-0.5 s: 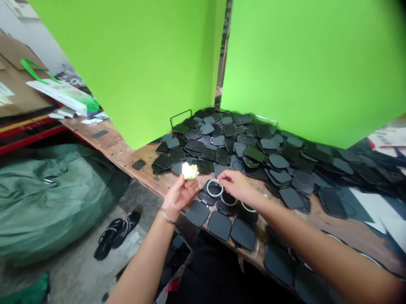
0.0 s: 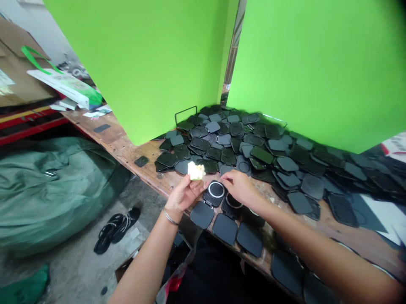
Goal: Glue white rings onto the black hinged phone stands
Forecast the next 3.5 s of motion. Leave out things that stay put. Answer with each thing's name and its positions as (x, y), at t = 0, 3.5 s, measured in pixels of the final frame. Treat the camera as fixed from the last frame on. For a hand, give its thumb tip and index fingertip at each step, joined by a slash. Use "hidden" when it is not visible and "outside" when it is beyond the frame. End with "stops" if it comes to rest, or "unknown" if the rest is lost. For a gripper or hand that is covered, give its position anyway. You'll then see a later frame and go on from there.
right hand: (225, 180)/(220, 184) (269, 226)/(259, 209)

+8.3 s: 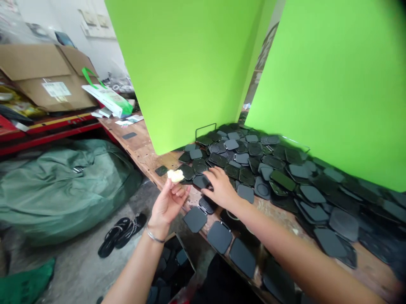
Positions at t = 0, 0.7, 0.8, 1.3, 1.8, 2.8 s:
partly eaten pale fruit: (175, 176) (171, 170) (172, 169) (175, 170) (177, 171) (157, 169)
black hinged phone stand: hidden hidden hidden (217, 180) (215, 179) (187, 188)
left hand: (170, 177)/(171, 188) (166, 171)/(168, 182) (167, 171)/(169, 182) (170, 171)/(170, 183) (171, 170)/(173, 183) (151, 170)/(156, 181)
right hand: (206, 188)/(203, 174) (221, 164)/(214, 159) (245, 160)/(237, 151) (273, 170)/(281, 160) (219, 185)/(212, 175) (202, 188)/(197, 190)

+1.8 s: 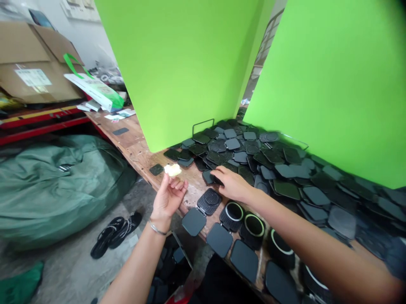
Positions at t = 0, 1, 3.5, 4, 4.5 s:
partly eaten pale fruit: (173, 171) (151, 168) hidden (255, 237) (159, 191)
black hinged phone stand: (214, 179) (184, 189) hidden (193, 192) (193, 192)
left hand: (167, 170)/(168, 184) (143, 170)/(150, 182) unknown
right hand: (218, 185)/(210, 174) (200, 188)/(195, 190) unknown

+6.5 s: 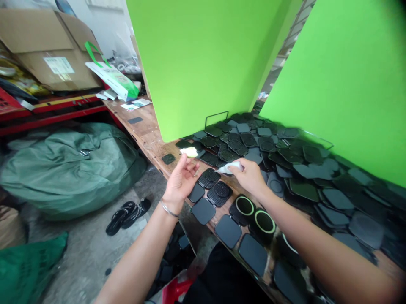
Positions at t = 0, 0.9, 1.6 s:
small white glue bottle: (231, 168) (224, 174) (225, 174)
right hand: (230, 167)/(230, 168) (224, 173)/(225, 175) (224, 175)/(224, 176)

